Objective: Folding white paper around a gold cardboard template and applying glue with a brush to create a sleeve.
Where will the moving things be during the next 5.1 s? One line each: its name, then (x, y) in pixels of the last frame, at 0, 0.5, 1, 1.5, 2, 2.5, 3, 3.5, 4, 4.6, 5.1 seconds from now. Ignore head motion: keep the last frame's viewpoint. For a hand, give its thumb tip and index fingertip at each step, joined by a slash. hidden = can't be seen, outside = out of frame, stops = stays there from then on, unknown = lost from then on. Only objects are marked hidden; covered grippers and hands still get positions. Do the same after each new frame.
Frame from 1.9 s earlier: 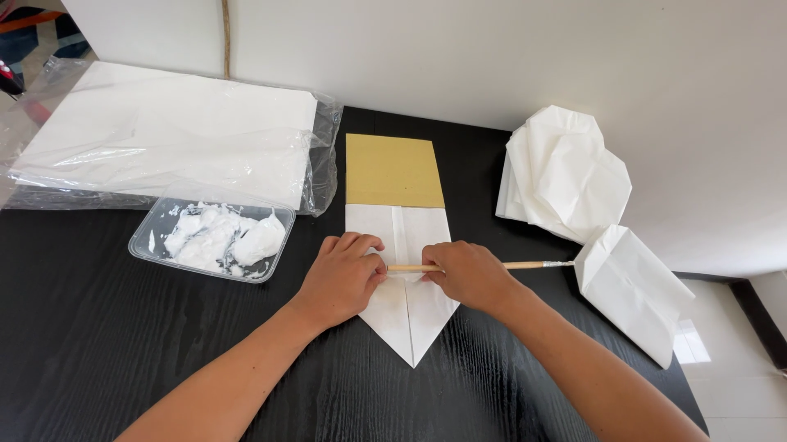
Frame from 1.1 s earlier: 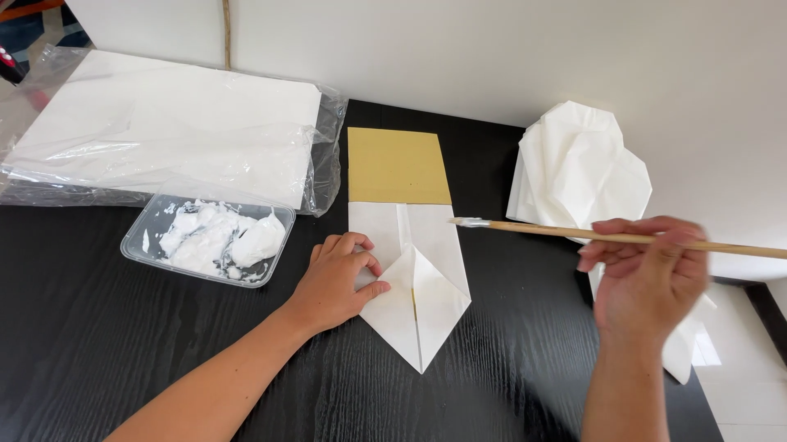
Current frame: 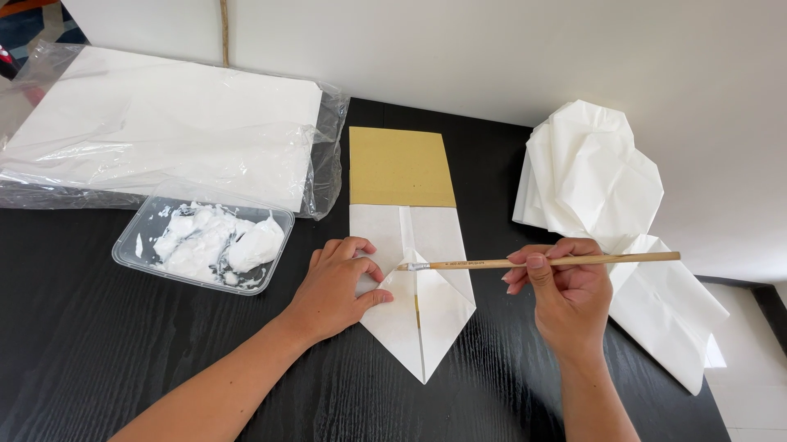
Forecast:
wooden glue brush: (541, 262) (541, 265) (540, 266) (539, 270) (551, 254) (547, 254) (569, 253) (564, 254) (555, 254) (559, 250) (555, 248)
left hand: (387, 293)/(378, 285) (387, 294)/(379, 283) (389, 294)/(379, 275) (391, 295)/(383, 271) (388, 296)/(383, 271) (390, 296)/(389, 265) (390, 297)/(388, 265) (396, 298)/(398, 262) stops
right hand: (538, 254)/(552, 257) (535, 260)/(552, 262) (530, 261)/(546, 264) (522, 263)/(541, 267) (550, 248)/(566, 251) (554, 246)/(566, 248) (572, 245)/(586, 249) (576, 243)/(590, 246) (561, 246)/(574, 248) (568, 239)/(581, 242) (566, 238)/(578, 240)

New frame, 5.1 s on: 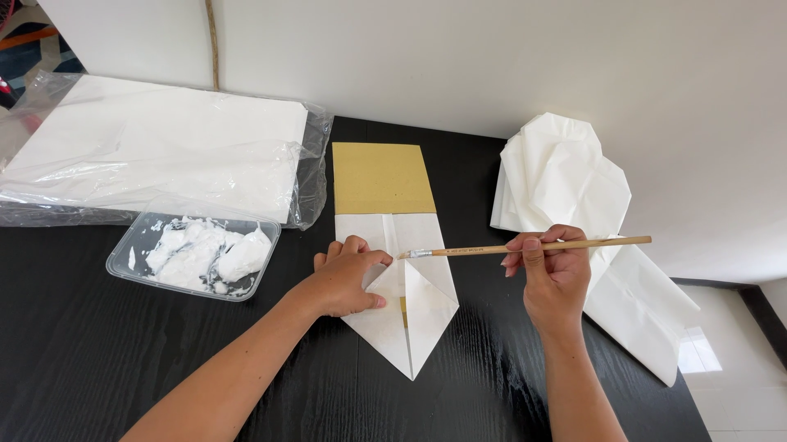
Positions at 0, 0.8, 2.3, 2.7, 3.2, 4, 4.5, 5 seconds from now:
wooden glue brush: (526, 248) (543, 250) (535, 256) (541, 258) (545, 239) (307, 212) (289, 211) (289, 211)
right hand: (535, 238)/(547, 240) (549, 242)/(562, 244) (529, 246)/(545, 249) (532, 248)/(547, 251) (575, 237)/(573, 236) (297, 195)/(314, 201) (313, 201)/(332, 198) (433, 291)/(426, 273)

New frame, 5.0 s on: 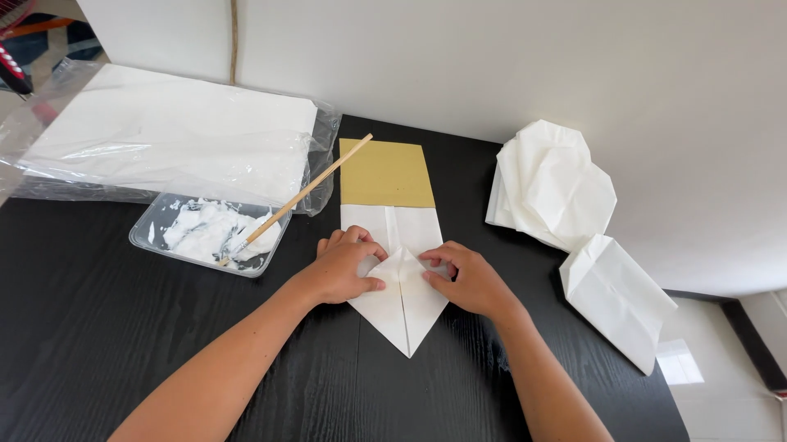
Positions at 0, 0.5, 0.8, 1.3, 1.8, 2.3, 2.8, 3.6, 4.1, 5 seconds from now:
left hand: (382, 286)/(384, 264) (381, 288)/(382, 280) (378, 298)/(384, 293) (379, 300)/(392, 286) (375, 304)/(402, 288) (374, 306)/(398, 298) (383, 319)/(399, 298) (378, 314)/(397, 274) (385, 324)/(393, 277) (410, 359)/(395, 267)
right hand: (430, 278)/(424, 262) (429, 279)/(421, 276) (429, 284)/(421, 280) (413, 288)/(418, 276) (409, 291)/(419, 277) (409, 299)/(420, 278) (405, 303)/(419, 280) (397, 302)/(418, 282) (403, 312)/(399, 292) (398, 355)/(397, 296)

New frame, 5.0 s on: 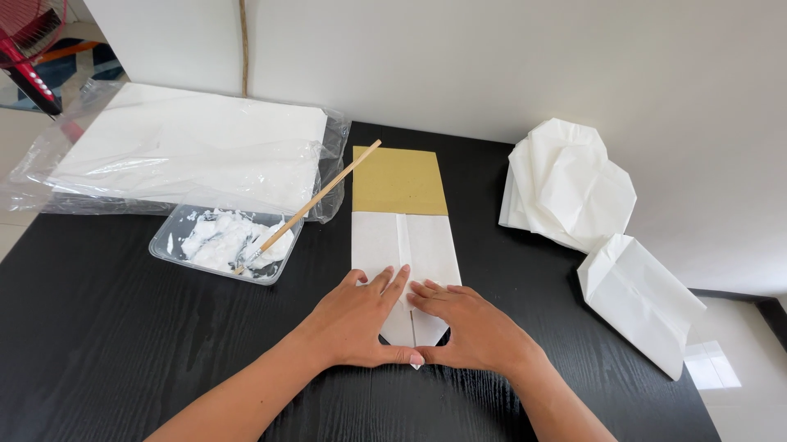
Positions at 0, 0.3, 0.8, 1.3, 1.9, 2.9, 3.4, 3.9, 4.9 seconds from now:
white paper sleeve around gold cardboard: (403, 246) (403, 252) (398, 274) (395, 279) (391, 318) (388, 301) (392, 288) (399, 269) (402, 251)
left hand: (423, 362)/(407, 269) (410, 391)/(401, 277) (386, 418)/(385, 308) (373, 423)/(368, 355) outside (372, 405)/(367, 382) (360, 382)/(348, 368) (366, 361)/(363, 351) (369, 358)/(368, 334)
right hand: (411, 358)/(409, 299) (399, 372)/(409, 298) (406, 397)/(406, 336) (394, 435)/(401, 376) outside/(405, 439) (405, 410)/(408, 401) (395, 377)/(418, 395) (396, 341)/(432, 363) (429, 362)/(431, 344)

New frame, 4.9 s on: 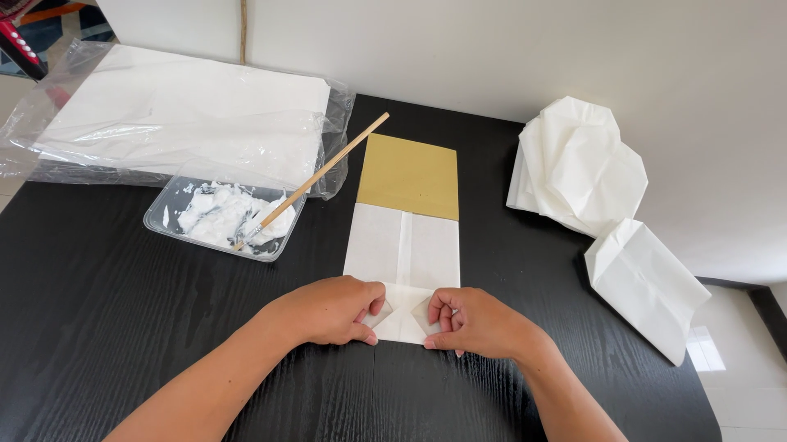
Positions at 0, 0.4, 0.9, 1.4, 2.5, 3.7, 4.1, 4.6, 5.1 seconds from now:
wooden glue brush: (314, 179) (314, 179) (314, 179) (317, 169) (285, 178) (546, 213) (561, 246) (529, 272) (514, 275)
white paper sleeve around gold cardboard: (406, 233) (406, 234) (405, 224) (399, 223) (419, 220) (406, 222) (409, 230) stops
left hand: (369, 342)/(368, 318) (372, 346)/(368, 317) (401, 335)/(383, 314) (402, 334)/(382, 319) (401, 335)/(365, 326) (392, 340)/(363, 318) (385, 340)/(379, 337) (390, 347)/(364, 319) (400, 350)/(371, 316)
right hand: (430, 347)/(432, 329) (436, 346)/(433, 327) (403, 181)/(404, 184) (343, 129)/(337, 136) (274, 176)/(273, 175) (618, 186)/(602, 194) (601, 232)/(610, 223) (551, 258)/(556, 246) (533, 260)/(537, 253)

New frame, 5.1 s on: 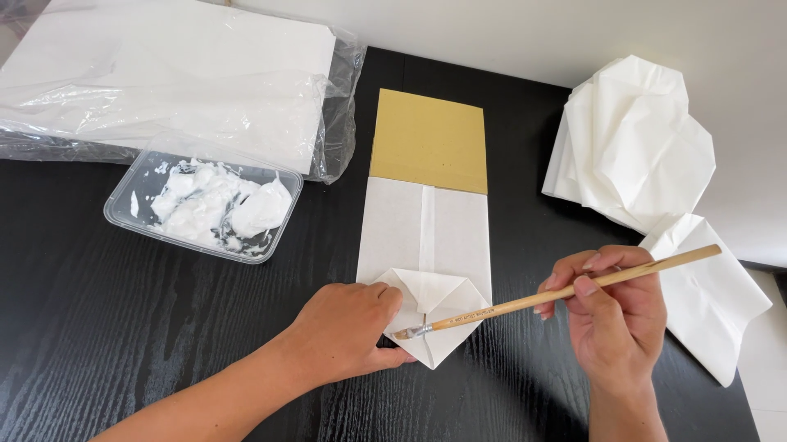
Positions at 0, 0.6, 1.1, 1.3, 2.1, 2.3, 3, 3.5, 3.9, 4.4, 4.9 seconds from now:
wooden glue brush: (559, 293) (585, 310) (562, 306) (585, 312) (606, 312) (579, 313) (623, 325) (632, 331) (624, 323) (611, 310) (585, 291)
left hand: (413, 360)/(381, 320) (415, 362)/(381, 319) (415, 361)/(380, 320) (417, 360)/(381, 320) (417, 364)/(384, 320) (418, 364)/(382, 322) (426, 365)/(391, 313) stops
right hand: (587, 279)/(595, 272) (627, 301)/(627, 280) (594, 297)/(598, 282) (624, 301)/(625, 282) (643, 307)/(648, 290) (615, 305)/(619, 291) (660, 322)/(661, 300) (671, 328)/(675, 307) (663, 314)/(670, 300) (646, 289)/(662, 284) (627, 267)/(638, 254)

